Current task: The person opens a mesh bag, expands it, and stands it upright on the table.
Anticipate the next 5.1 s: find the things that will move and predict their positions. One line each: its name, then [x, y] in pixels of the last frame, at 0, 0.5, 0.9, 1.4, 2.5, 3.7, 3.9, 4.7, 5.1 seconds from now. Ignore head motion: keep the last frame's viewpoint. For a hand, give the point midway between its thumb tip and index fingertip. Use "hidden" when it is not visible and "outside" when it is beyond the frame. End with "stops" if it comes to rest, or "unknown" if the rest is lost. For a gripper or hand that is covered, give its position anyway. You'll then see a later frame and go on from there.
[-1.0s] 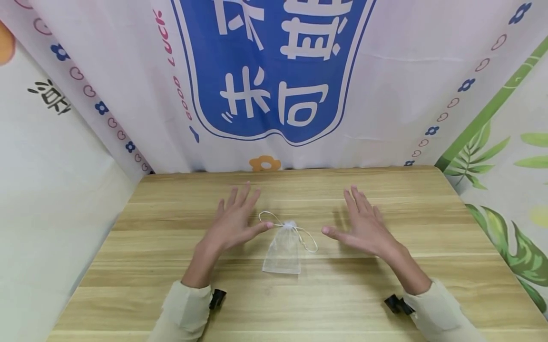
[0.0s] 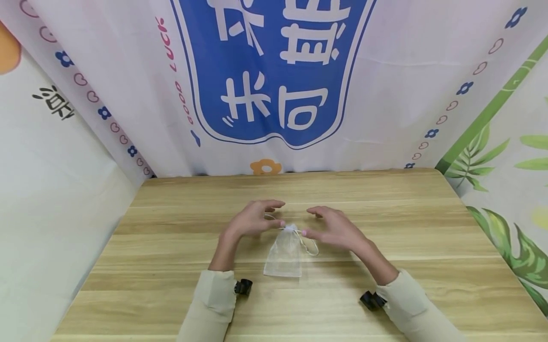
sheer white mesh drawstring bag: [285, 254] [285, 254] [285, 256] [289, 256] [300, 227] [305, 221] stops
left hand: [278, 213] [279, 221] [279, 226] [280, 231] [289, 211] [293, 207] [292, 205] [293, 203] [297, 207]
right hand: [298, 220] [291, 226] [287, 229] [289, 231] [300, 203] [303, 205] stops

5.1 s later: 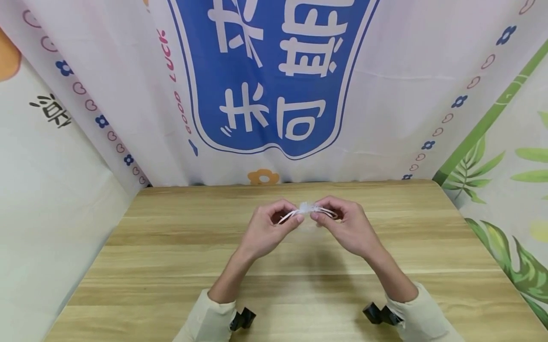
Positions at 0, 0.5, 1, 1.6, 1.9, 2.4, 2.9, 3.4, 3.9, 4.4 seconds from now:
left hand: [295, 217] [289, 211] [290, 210] [290, 212] [288, 211] [289, 212] [288, 212] [286, 208] [286, 207] [291, 212]

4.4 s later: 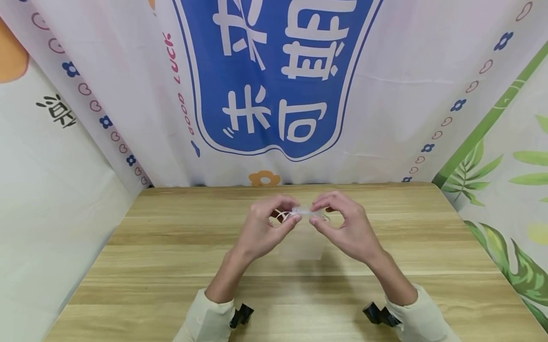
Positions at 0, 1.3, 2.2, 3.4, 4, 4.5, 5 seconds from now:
left hand: [292, 212] [288, 224] [289, 225] [284, 226] stops
right hand: [305, 215] [304, 223] [303, 225] [308, 225] stops

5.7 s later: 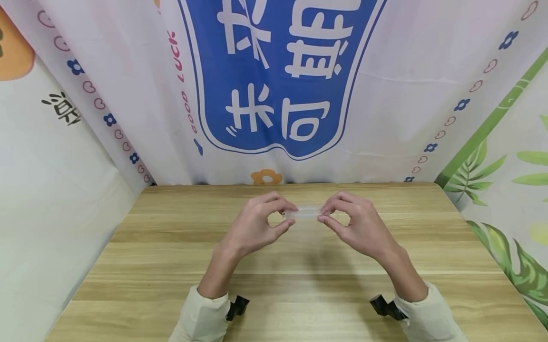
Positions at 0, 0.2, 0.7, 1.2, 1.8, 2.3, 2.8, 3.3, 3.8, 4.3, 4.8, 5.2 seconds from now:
sheer white mesh drawstring bag: [303, 230] [305, 232] [304, 233] [304, 231] [306, 233] [306, 231] [310, 222] [315, 208] [313, 203] [308, 218] [310, 228] [310, 222]
left hand: [288, 218] [286, 220] [283, 222] [283, 220] [287, 208] [286, 207] [286, 205] [289, 208] [282, 204] [288, 207] [297, 213] [291, 209]
right hand: [312, 219] [312, 219] [312, 221] [311, 219] [311, 206] [314, 206] [320, 197] [332, 187] [331, 189] [318, 200] [306, 218] [311, 214]

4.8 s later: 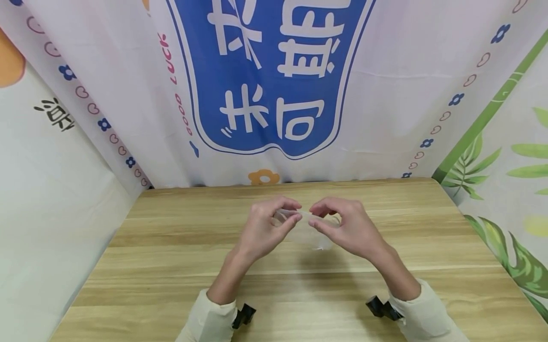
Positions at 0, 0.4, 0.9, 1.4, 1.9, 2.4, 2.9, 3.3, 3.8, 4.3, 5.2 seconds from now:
sheer white mesh drawstring bag: [307, 228] [306, 222] [306, 210] [303, 217] [305, 221] [306, 224] stops
left hand: [293, 212] [287, 209] [276, 202] [278, 203] [282, 205] [285, 208] [287, 208] [284, 207] [283, 205] [287, 210] [292, 212]
right hand: [302, 218] [307, 213] [316, 202] [310, 207] [310, 205] [310, 205] [309, 206] [312, 204] [314, 203] [310, 207] [307, 208]

